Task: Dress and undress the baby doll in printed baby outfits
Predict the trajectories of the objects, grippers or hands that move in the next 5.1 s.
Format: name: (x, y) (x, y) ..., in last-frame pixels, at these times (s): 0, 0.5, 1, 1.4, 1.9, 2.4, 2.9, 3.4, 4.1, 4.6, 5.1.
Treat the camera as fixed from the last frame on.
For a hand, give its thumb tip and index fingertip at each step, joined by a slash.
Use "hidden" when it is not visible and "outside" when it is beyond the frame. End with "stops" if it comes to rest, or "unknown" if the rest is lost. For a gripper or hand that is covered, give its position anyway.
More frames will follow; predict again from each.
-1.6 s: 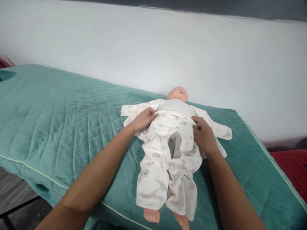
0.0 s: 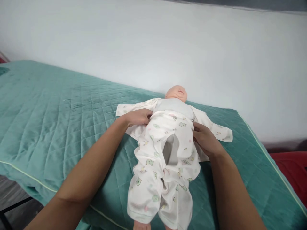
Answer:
printed baby pants: (166, 165) (169, 165) (170, 165) (169, 164) (168, 165) (168, 166) (166, 169) (166, 167) (168, 159) (168, 153) (171, 151)
left hand: (149, 124)/(152, 124) (154, 123)/(158, 123) (156, 121)/(160, 119) (156, 123)/(160, 121) (150, 124)/(158, 124) (158, 111)/(160, 110) (163, 119)/(161, 117) (167, 114)/(161, 117) (166, 107)/(163, 111) (165, 100)/(161, 105) (163, 99)/(164, 101)
right hand: (185, 132)/(186, 131) (189, 128)/(185, 123) (188, 130)/(185, 122) (188, 125)/(188, 126) (189, 126)/(191, 127) (191, 120)/(192, 120) (185, 125)/(188, 126) (186, 122)/(189, 129) (186, 112)/(188, 119) (184, 107)/(183, 114) (183, 103)/(188, 109)

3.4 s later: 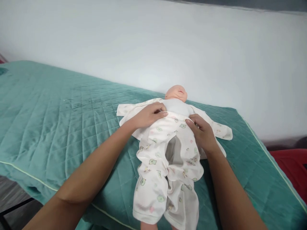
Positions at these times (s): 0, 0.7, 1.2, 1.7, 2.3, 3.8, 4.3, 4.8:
printed baby pants: (168, 165) (169, 158) (169, 152) (172, 150) (169, 149) (174, 149) (174, 151) (172, 152)
baby doll: (173, 124) (173, 124) (173, 124) (173, 124) (173, 124) (178, 118) (179, 119) (178, 122)
left hand: (168, 113)/(162, 116) (167, 106)/(164, 110) (165, 99)/(162, 105) (164, 99)/(164, 101) (158, 110)/(165, 103) (164, 115)/(166, 120) (163, 118)/(163, 122) (163, 118)/(164, 120)
right hand: (187, 120)/(190, 127) (186, 111)/(188, 118) (184, 106)/(184, 113) (184, 102)/(189, 108) (189, 115)/(185, 108) (195, 118)/(186, 118) (195, 121)/(185, 116) (188, 123)/(185, 118)

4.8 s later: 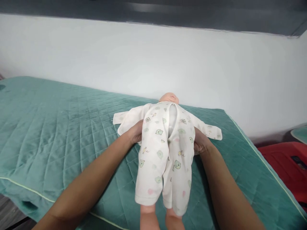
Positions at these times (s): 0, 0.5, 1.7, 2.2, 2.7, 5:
right hand: (178, 125)/(176, 121) (178, 128)/(176, 122) (180, 123)/(177, 122) (177, 126)/(175, 123) (179, 126)/(178, 127) (183, 117)/(176, 122)

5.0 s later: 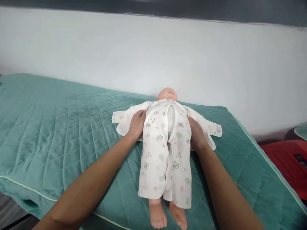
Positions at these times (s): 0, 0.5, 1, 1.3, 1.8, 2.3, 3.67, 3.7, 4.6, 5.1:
printed baby pants: (167, 150) (166, 148) (167, 149) (167, 148) (166, 149) (166, 152) (163, 162) (163, 162) (167, 153) (168, 162)
left hand: (147, 110)/(150, 115) (161, 99)/(160, 104) (160, 100)/(156, 104) (158, 100)/(156, 103) (159, 102)/(164, 103) (152, 105)/(159, 103) (133, 212)/(138, 211) (133, 212)/(137, 211) (168, 203)/(169, 204) (165, 224)/(170, 222)
right hand: (185, 115)/(178, 119) (182, 104)/(180, 105) (176, 106)/(178, 112) (178, 104)/(180, 109) (177, 106)/(171, 105) (181, 109)/(177, 105) (161, 221)/outside (162, 224)/outside (187, 204)/(181, 199) (193, 227)/(190, 226)

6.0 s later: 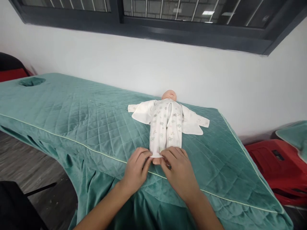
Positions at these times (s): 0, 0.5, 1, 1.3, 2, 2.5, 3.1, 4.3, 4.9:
left hand: (150, 158)/(153, 156) (143, 140)/(147, 136) unknown
right hand: (162, 156)/(159, 158) (183, 143)/(179, 139) (176, 129)/(172, 124) (178, 129)/(174, 126) (176, 129)/(173, 128) (175, 131)/(172, 128) (176, 132)/(173, 132) (180, 136)/(179, 140) (181, 135)/(179, 138)

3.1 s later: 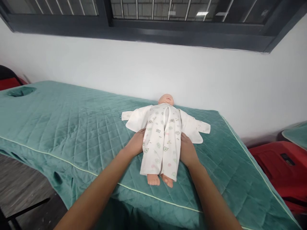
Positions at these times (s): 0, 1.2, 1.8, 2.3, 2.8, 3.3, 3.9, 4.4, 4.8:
printed baby shirt: (141, 118) (141, 117) (141, 117) (141, 117) (141, 117) (142, 120) (145, 119) (153, 120) (153, 120)
left hand: (152, 140)/(156, 138) (144, 137)/(147, 136) (144, 134)/(143, 129) (139, 133)/(141, 130) (141, 132)/(141, 132) (130, 125)/(127, 123) (128, 124)/(127, 126) stops
right hand: (174, 142)/(170, 141) (179, 147)/(177, 151) (179, 145)/(177, 149) (177, 146)/(178, 151) (179, 143)/(177, 146) (197, 138)/(201, 135) (191, 120)/(192, 122) (170, 128)/(173, 131) (161, 133)/(164, 137)

